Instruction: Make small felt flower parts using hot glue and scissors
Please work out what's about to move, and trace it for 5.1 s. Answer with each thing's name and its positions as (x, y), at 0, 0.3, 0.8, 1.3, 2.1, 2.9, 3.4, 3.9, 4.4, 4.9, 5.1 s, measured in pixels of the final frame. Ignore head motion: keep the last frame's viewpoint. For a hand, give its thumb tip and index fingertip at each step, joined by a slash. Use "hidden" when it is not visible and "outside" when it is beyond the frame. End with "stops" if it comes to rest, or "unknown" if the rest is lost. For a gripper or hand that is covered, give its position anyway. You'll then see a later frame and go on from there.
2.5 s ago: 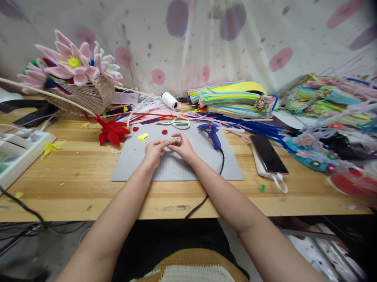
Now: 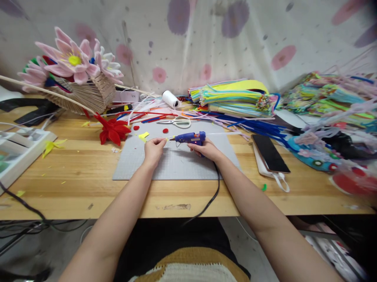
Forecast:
blue hot glue gun: (192, 139) (191, 139) (190, 139) (190, 139) (191, 138) (190, 139) (196, 137) (210, 129) (215, 130) stops
right hand: (187, 144)/(191, 149) (186, 146)/(190, 149) (185, 146)/(190, 150) (186, 145)/(190, 149) (186, 144)/(191, 149) (185, 145)/(191, 150) (191, 143)/(196, 147) (203, 133)/(206, 138) (212, 135)/(221, 133) (169, 146)/(171, 146) (168, 143)/(170, 145)

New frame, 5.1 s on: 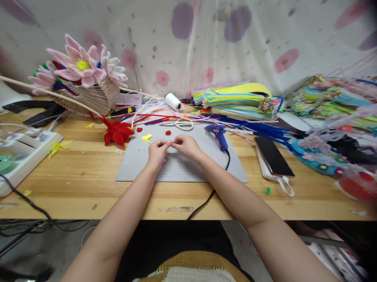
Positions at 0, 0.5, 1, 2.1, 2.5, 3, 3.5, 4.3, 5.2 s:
thin white strip: (171, 143) (172, 144) (173, 143) (172, 135) (172, 139) (165, 137) hidden hidden (169, 140)
left hand: (172, 141)/(169, 144) (175, 142)/(170, 136) (176, 142)/(170, 135) (172, 134)/(168, 123) (171, 141)/(173, 130) (162, 136)/(161, 140) (181, 149)/(180, 134) (181, 150)/(179, 132) (165, 142)/(167, 139)
right hand: (171, 144)/(173, 146) (170, 147)/(171, 150) (171, 146)/(171, 150) (199, 141)/(201, 146) (198, 142)/(198, 144) (193, 139)/(195, 141) (185, 141)/(183, 135) (188, 130)/(195, 124) (178, 145)/(181, 140)

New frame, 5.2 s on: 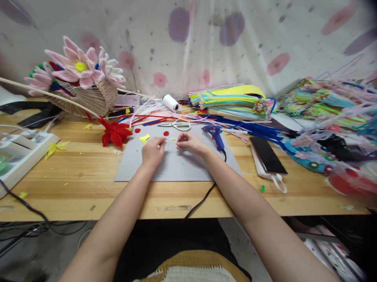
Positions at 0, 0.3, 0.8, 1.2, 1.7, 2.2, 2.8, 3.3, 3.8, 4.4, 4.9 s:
blue hot glue gun: (214, 134) (214, 134) (214, 134) (214, 134) (207, 133) (200, 133) (186, 142) (187, 142) (187, 142) (188, 141) (205, 131)
thin white strip: (167, 141) (130, 132) (132, 133) (148, 141) (160, 141) (163, 143) (165, 144) (165, 144) (165, 144) (165, 144) (162, 143)
tiny yellow felt piece: (177, 147) (163, 147) stops
left hand: (163, 142)/(165, 139) (131, 133)/(127, 130) (134, 134)/(130, 131) (148, 143)/(148, 140) (161, 143)/(160, 137) (164, 144)/(163, 145) (164, 145)/(164, 146) (165, 145)/(164, 146) (165, 145)/(165, 146) (164, 145)/(164, 146) (162, 144)/(162, 144)
right hand: (175, 145)/(179, 141) (159, 145)/(156, 143) (163, 141)/(156, 138) (196, 141)/(192, 140) unknown

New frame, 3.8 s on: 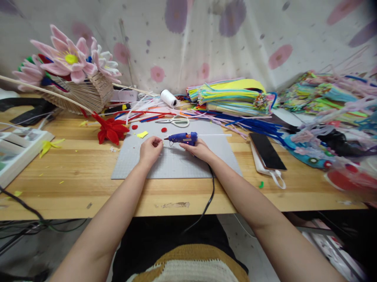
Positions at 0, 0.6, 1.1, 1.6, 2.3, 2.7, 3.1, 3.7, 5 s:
blue hot glue gun: (185, 139) (186, 138) (204, 127) (211, 128) stops
thin white strip: (163, 141) (163, 141) (160, 140) (152, 137) (146, 134) (154, 136) (162, 140) stops
tiny yellow felt piece: (161, 143) (161, 143) (161, 143) (161, 143) (158, 143) (164, 140) (168, 141) stops
left hand: (163, 142)/(163, 143) (162, 142)/(162, 143) (159, 140)/(160, 141) (152, 137)/(152, 137) (145, 134)/(145, 135) (153, 137)/(153, 137) (161, 141)/(162, 142) (163, 142)/(164, 143) (163, 144)/(164, 141)
right hand: (180, 144)/(184, 149) (181, 143)/(186, 148) (197, 132)/(199, 137) (207, 135)/(214, 132) (158, 143)/(160, 137) (165, 143)/(166, 141) (168, 143)/(170, 138) (168, 144)/(172, 134) (168, 144)/(172, 134)

